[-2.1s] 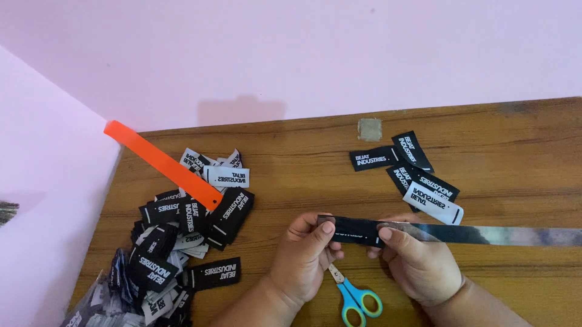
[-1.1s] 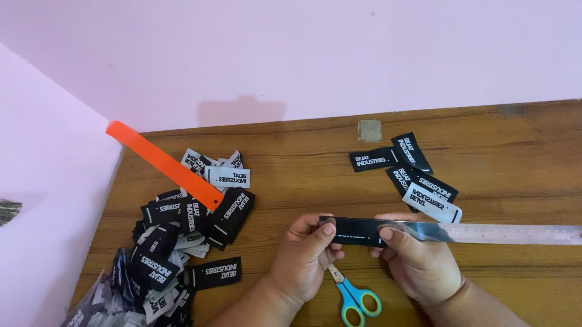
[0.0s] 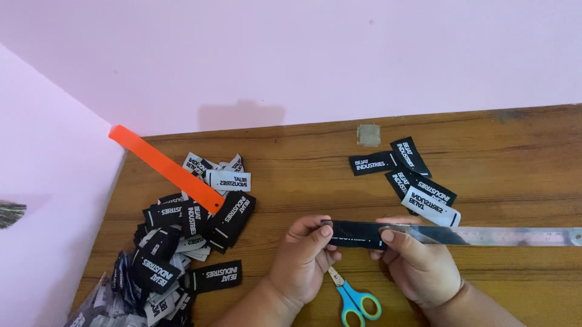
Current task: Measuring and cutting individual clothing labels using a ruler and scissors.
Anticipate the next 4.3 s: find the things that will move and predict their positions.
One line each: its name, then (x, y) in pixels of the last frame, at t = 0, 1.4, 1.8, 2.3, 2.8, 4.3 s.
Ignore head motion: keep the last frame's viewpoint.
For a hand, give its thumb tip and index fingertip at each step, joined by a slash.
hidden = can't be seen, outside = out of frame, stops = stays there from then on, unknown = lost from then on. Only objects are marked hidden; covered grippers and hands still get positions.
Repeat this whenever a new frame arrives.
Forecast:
blue-handled scissors: (348, 294) (348, 294) (348, 294) (348, 294) (348, 294) (384, 233)
black clothing label: (356, 234) (356, 234) (356, 234) (367, 243) (339, 231) (344, 252)
left hand: (329, 231)/(324, 222) (328, 229)/(326, 224) (328, 230)/(319, 226) (350, 250)/(353, 229) (329, 234)/(321, 231) (350, 250)/(351, 247)
right hand: (387, 234)/(381, 222) (388, 231)/(383, 224) (387, 230)/(385, 223) (385, 238)/(381, 230) (437, 203)/(400, 214) (370, 241)/(368, 236)

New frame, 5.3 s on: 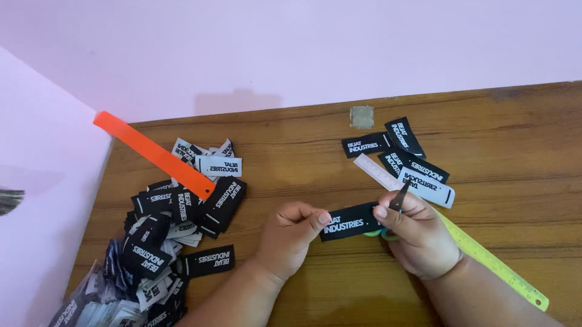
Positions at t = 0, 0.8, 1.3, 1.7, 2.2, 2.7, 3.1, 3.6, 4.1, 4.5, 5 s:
blue-handled scissors: (394, 211) (369, 235) (374, 216) (358, 234) (350, 235) (353, 244) (350, 251) (346, 258) (343, 257) (351, 248) (352, 210)
black clothing label: (351, 222) (335, 238) (306, 206) (314, 215) (320, 224) (322, 233) (320, 241) (318, 242) (317, 242) (316, 241) (307, 213)
left hand: (326, 216)/(325, 222) (349, 244)/(341, 237) (314, 204)/(315, 200) (324, 214)/(328, 218) (322, 217)/(332, 230) (323, 222)/(324, 244) (320, 230)/(313, 254) (320, 231)/(311, 254) (319, 231)/(306, 254) (319, 231)/(314, 253) (307, 205)/(317, 202)
right hand: (379, 210)/(383, 213) (354, 239)/(353, 237) (358, 229)/(347, 216) (362, 239)/(346, 217) (359, 265)/(341, 236) (367, 272)/(348, 240) (363, 286)/(341, 248) (356, 293)/(339, 264) (354, 292)/(335, 261) (368, 285)/(346, 243) (360, 236)/(351, 209)

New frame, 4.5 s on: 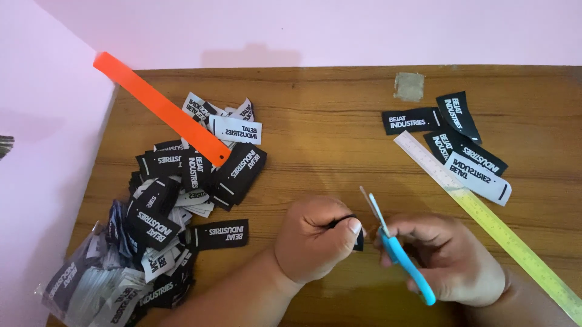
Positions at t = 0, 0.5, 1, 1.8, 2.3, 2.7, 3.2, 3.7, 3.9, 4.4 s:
steel ruler: (489, 221) (489, 221) (489, 221) (489, 221) (489, 221) (489, 221) (489, 221) (484, 214) (477, 216) (472, 215)
blue-handled scissors: (392, 243) (390, 196) (380, 231) (386, 224) (397, 223) stops
black clothing label: (353, 231) (338, 195) (343, 202) (360, 223) (375, 249) (383, 235) (384, 203) (344, 181) (339, 173) (349, 174)
left hand: (359, 221)/(347, 244) (340, 186)/(351, 183) (354, 193)/(354, 194) (366, 205)/(371, 199) (393, 239)/(376, 238) (386, 237)/(377, 236) (353, 191)/(349, 193) (325, 167)/(323, 175) (321, 164)/(318, 171) (334, 181)/(328, 162)
right hand: (410, 288)/(384, 235) (395, 226)/(388, 194) (384, 249)/(377, 232) (372, 241)/(382, 214) (404, 239)/(402, 244) (407, 212)/(411, 233) (425, 200)/(419, 216) (465, 211)/(462, 211) (471, 212)/(455, 207) (474, 223)/(473, 203)

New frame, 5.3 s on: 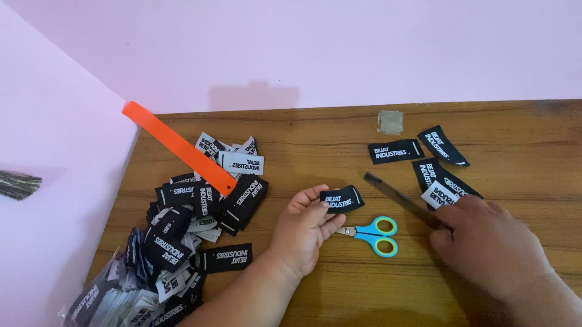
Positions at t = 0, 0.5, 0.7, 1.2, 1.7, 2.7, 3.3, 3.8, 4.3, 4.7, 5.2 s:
steel ruler: (450, 232) (455, 234) (454, 231) (455, 280) (475, 244) stops
black clothing label: (341, 200) (361, 229) (356, 215) (364, 222) (374, 232) (376, 236) stops
left hand: (325, 201)/(325, 191) (333, 216)/(346, 201) (345, 219)/(347, 204) (337, 223)/(338, 206) (347, 230)/(341, 217) (349, 231)/(343, 220) stops
right hand: (442, 231)/(445, 234) (410, 228)/(426, 229) (406, 227)/(424, 223) (381, 271)/(371, 226) (404, 234)/(398, 240) (406, 233)/(397, 258) (405, 231)/(396, 258) (406, 232)/(393, 254) (407, 233)/(396, 254) (406, 232)/(398, 257) (406, 233)/(396, 250)

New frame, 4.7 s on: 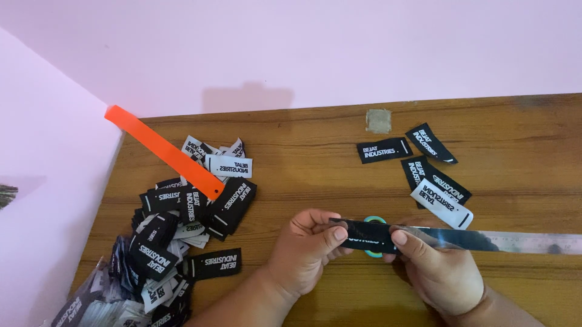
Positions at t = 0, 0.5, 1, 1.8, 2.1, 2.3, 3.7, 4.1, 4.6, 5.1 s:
steel ruler: (466, 239) (465, 239) (464, 239) (477, 218) (466, 231) (477, 239) (479, 253) (478, 251) (480, 251) (484, 251)
black clothing label: (367, 236) (367, 236) (368, 237) (372, 260) (361, 255) (359, 240) (371, 250) (371, 250) (372, 250) (375, 254)
left hand: (342, 233)/(335, 221) (341, 233)/(334, 221) (341, 231)/(334, 221) (351, 260)/(358, 238) (359, 250)/(365, 232) (351, 238)/(353, 228) (354, 250)/(347, 243) (353, 253)/(347, 242) (355, 253)/(351, 245) (362, 260)/(370, 245)
right hand: (397, 230)/(389, 256) (397, 231)/(387, 249) (398, 229)/(392, 256) (393, 252)/(383, 240) (393, 243)/(382, 216) (414, 233)/(406, 217) (398, 241)/(380, 237) (400, 242)/(382, 235) (400, 241)/(381, 240) (404, 240)/(380, 237)

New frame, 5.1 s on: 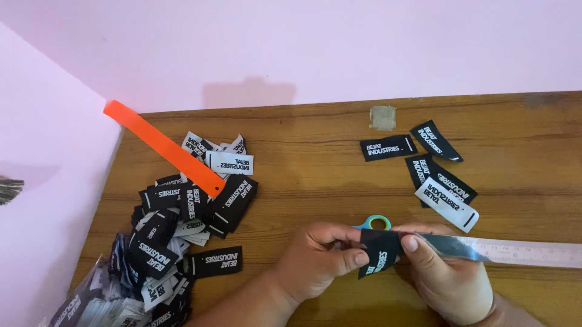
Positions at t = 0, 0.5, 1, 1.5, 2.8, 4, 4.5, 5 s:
steel ruler: (491, 251) (493, 246) (504, 249) (511, 265) (483, 277) (484, 251) (490, 270) (503, 261)
black clothing label: (378, 252) (380, 247) (358, 252) (396, 226) (456, 182) stops
black clothing label: (216, 262) (216, 262) (216, 262) (216, 262) (216, 262) (257, 260) (305, 209) (367, 237)
left hand: (365, 258)/(373, 243) (368, 267)/(378, 243) (364, 249)/(360, 236) (373, 268)/(363, 254) (375, 256)/(371, 252) (268, 272)/(254, 268) (303, 193)/(304, 198) (369, 236)/(372, 222)
right hand: (408, 238)/(383, 234) (410, 234)/(387, 234) (483, 201)/(437, 219) (414, 212)/(424, 239) (490, 289)/(467, 267) (468, 252)/(444, 223) (439, 262)/(452, 253) (440, 255)/(453, 232)

